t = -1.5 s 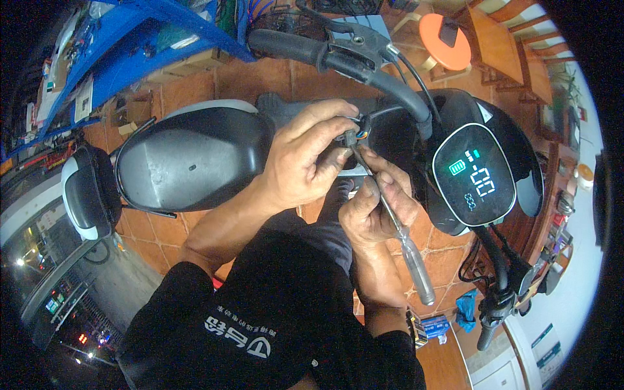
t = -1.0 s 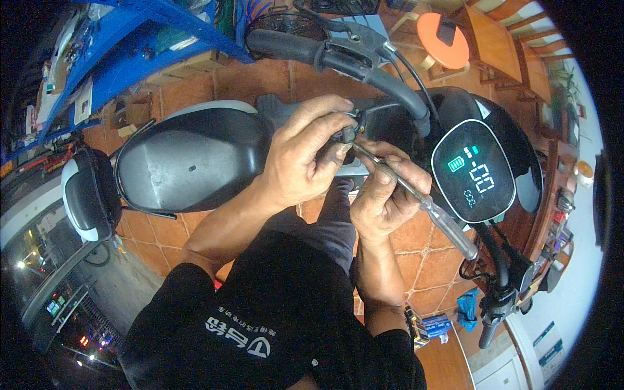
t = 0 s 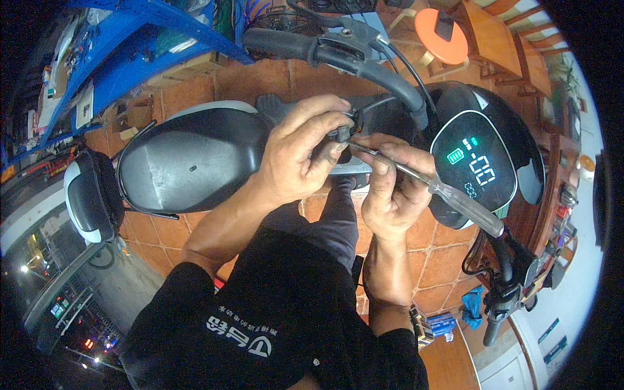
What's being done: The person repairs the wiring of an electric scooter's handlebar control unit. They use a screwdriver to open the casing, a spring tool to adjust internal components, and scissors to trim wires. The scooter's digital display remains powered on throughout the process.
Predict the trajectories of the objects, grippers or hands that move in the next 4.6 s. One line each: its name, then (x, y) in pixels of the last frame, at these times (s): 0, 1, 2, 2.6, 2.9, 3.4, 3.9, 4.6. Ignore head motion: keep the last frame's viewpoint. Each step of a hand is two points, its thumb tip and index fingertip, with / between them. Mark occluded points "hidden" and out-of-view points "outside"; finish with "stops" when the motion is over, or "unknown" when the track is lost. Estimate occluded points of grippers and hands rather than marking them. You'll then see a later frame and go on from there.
clear-handled screwdriver: (429, 182) (392, 220) (402, 217) (398, 211) (411, 210) (417, 181) (402, 176) (396, 203)
black handlebar control unit with wired switch: (341, 134) (341, 130) (342, 136) (339, 133) (341, 133) (334, 139) (329, 139) (350, 152)
left hand: (342, 143)/(345, 119) (333, 142)/(346, 117) (335, 147)/(348, 122) (338, 143)/(345, 120) (342, 143)/(346, 118) (333, 144)/(345, 122) (316, 130)/(337, 112) (355, 172)/(356, 141)
right hand: (375, 161)/(387, 152) (356, 174)/(379, 164) (352, 166)/(377, 165) (358, 167)/(384, 165) (365, 177)/(389, 170) (371, 154)/(390, 147) (351, 146)/(368, 138) (365, 169)/(382, 158)

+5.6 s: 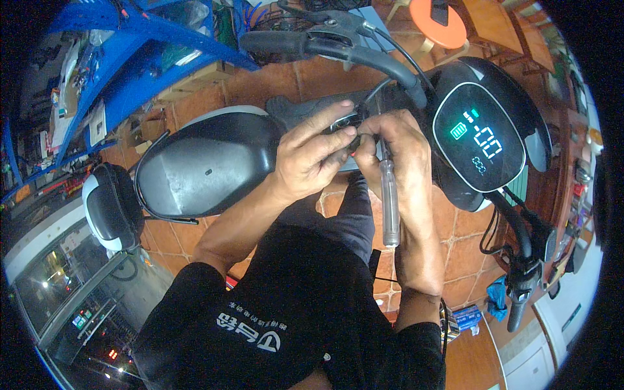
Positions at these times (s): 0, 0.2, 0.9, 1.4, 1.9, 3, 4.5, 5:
clear-handled screwdriver: (387, 173) (394, 172) (393, 174) (413, 195) (396, 178) (422, 187) (431, 199) (436, 187)
left hand: (349, 148)/(355, 132) (346, 147)/(350, 127) (352, 151)/(348, 123) (355, 151)/(346, 125) (355, 151)/(343, 126) (354, 152)/(360, 129) (352, 136)/(367, 123) (358, 145)/(371, 130)
right hand: (362, 142)/(366, 132) (362, 145)/(366, 135) (362, 139)/(365, 132) (382, 170)/(386, 161) (356, 154)/(373, 138) (401, 154)/(395, 131) (376, 153)/(382, 146) (381, 152)/(391, 149)

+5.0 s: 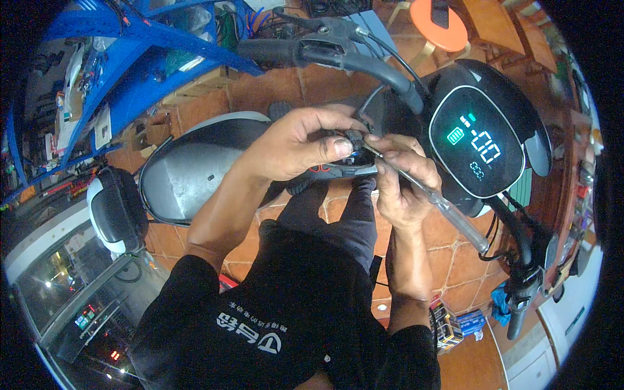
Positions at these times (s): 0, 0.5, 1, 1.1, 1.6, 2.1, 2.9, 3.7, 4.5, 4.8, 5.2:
clear-handled screwdriver: (431, 194) (436, 184) (441, 179) (440, 179) (434, 187) (431, 186) (416, 205) (426, 180) (428, 198) (426, 196) (409, 222)
black handlebar control unit with wired switch: (351, 142) (356, 143) (353, 140) (354, 141) (353, 140) (354, 141) (350, 133) (349, 136) (349, 138) (348, 137) (340, 134)
left hand: (351, 152)/(367, 137) (351, 158)/(364, 137) (356, 161)/(361, 136) (356, 160)/(362, 136) (357, 161)/(363, 138) (359, 164)/(361, 138) (352, 149)/(359, 131) (354, 154)/(357, 135) (350, 157)/(359, 136) (351, 156)/(360, 137) (339, 148)/(351, 131)
right hand: (375, 159)/(385, 156) (385, 159)/(397, 155) (393, 168)/(405, 158) (393, 169)/(406, 157) (388, 175)/(404, 168) (387, 175)/(404, 168) (372, 168)/(390, 168) (377, 167)/(390, 160) (375, 178)/(391, 171) (375, 176)/(391, 170) (372, 202)/(377, 197)

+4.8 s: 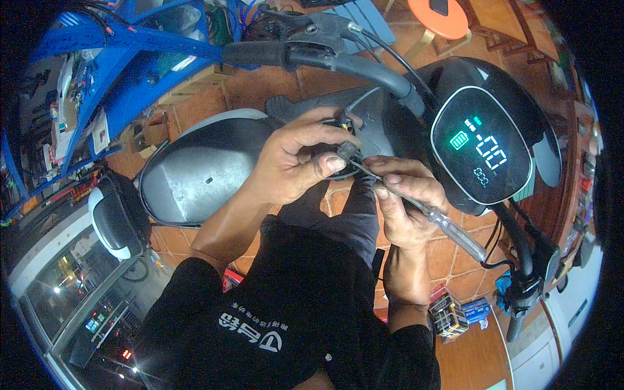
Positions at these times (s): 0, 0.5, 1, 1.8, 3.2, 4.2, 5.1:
clear-handled screwdriver: (425, 210) (409, 227) hidden hidden hidden hidden hidden
black handlebar control unit with wired switch: (342, 146) (334, 143) (319, 132) (334, 137) (339, 132) (337, 132) (334, 130)
left hand: (346, 167)/(356, 145) (333, 161)/(347, 138) (325, 149)/(326, 119) (325, 145)/(337, 114) (336, 148)/(343, 123) (336, 149)/(349, 129) (331, 147)/(346, 128)
right hand: (372, 188)/(388, 183) (371, 207)/(376, 202) (343, 172)/(347, 168) (324, 150)/(329, 146) (361, 160)/(379, 159) (363, 163)/(382, 162) (349, 157)/(365, 161)

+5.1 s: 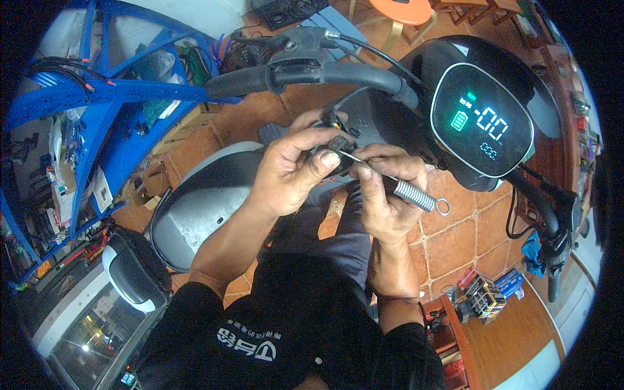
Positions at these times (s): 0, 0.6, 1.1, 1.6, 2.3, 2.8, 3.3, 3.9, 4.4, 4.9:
black handlebar control unit with wired switch: (335, 143) (335, 145) (337, 148) (346, 151) (343, 150) (321, 134) (305, 136) (317, 143) (327, 137) (318, 123)
metal spring tool: (404, 189) (396, 195) (387, 202) (382, 213) (407, 201) (350, 168) hidden hidden hidden hidden
red-handled scissors: hidden hidden (325, 176) (325, 176) (325, 176) (325, 176) (318, 196) (309, 219) (286, 365) (189, 365)
left hand: (337, 161)/(346, 139) (335, 163)/(347, 143) (335, 162)/(348, 139) (349, 169)/(352, 142) (347, 170)/(350, 143) (319, 145)/(329, 124) (336, 146)/(322, 113) (328, 149)/(333, 120) (329, 149)/(319, 103) (274, 210)/(299, 215)
right hand: (357, 167)/(374, 166) (347, 170)/(365, 172) (346, 175)/(361, 174) (353, 171)/(367, 177) (365, 178)/(378, 175) (345, 180)/(346, 177) (327, 165)/(330, 164) (333, 210)/(332, 182) (376, 293)/(370, 216) (381, 244)/(353, 220)

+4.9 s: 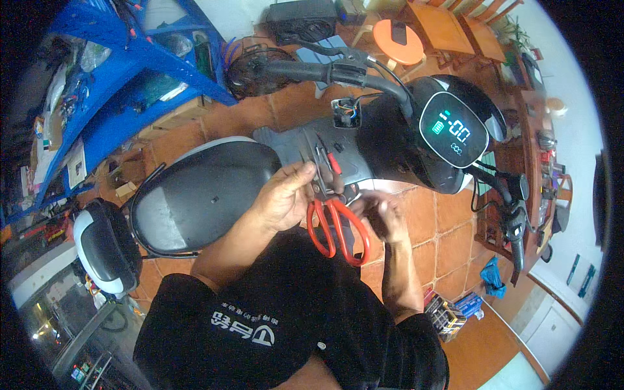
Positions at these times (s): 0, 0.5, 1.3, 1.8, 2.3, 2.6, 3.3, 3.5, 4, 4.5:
black handlebar control unit with wired switch: (346, 113) (346, 113) (346, 113) (342, 115) (345, 120) (349, 120) (351, 126) (351, 125) (345, 117) (343, 117)
red-handled scissors: (328, 203) (365, 194) (385, 184) (387, 177) (398, 167) (376, 149) (376, 142) (365, 142) (390, 159) (389, 141)
left hand: (308, 167)/(327, 174) (316, 158)/(327, 154) (312, 116)/(322, 113) (322, 113)/(364, 108) (354, 125)/(356, 104) (357, 128)/(358, 101) (348, 144)/(354, 139) (347, 132)/(360, 130) (338, 122)/(356, 118) (335, 121)/(350, 119)
right hand: (381, 209)/(356, 193) (328, 203)/(340, 154) (376, 182)/(375, 166) (385, 173)/(386, 172) (379, 152)/(384, 137) (359, 142)/(368, 125) (362, 142)/(371, 130) (360, 141)/(372, 130) (376, 164)/(393, 143) (369, 166)/(370, 150)

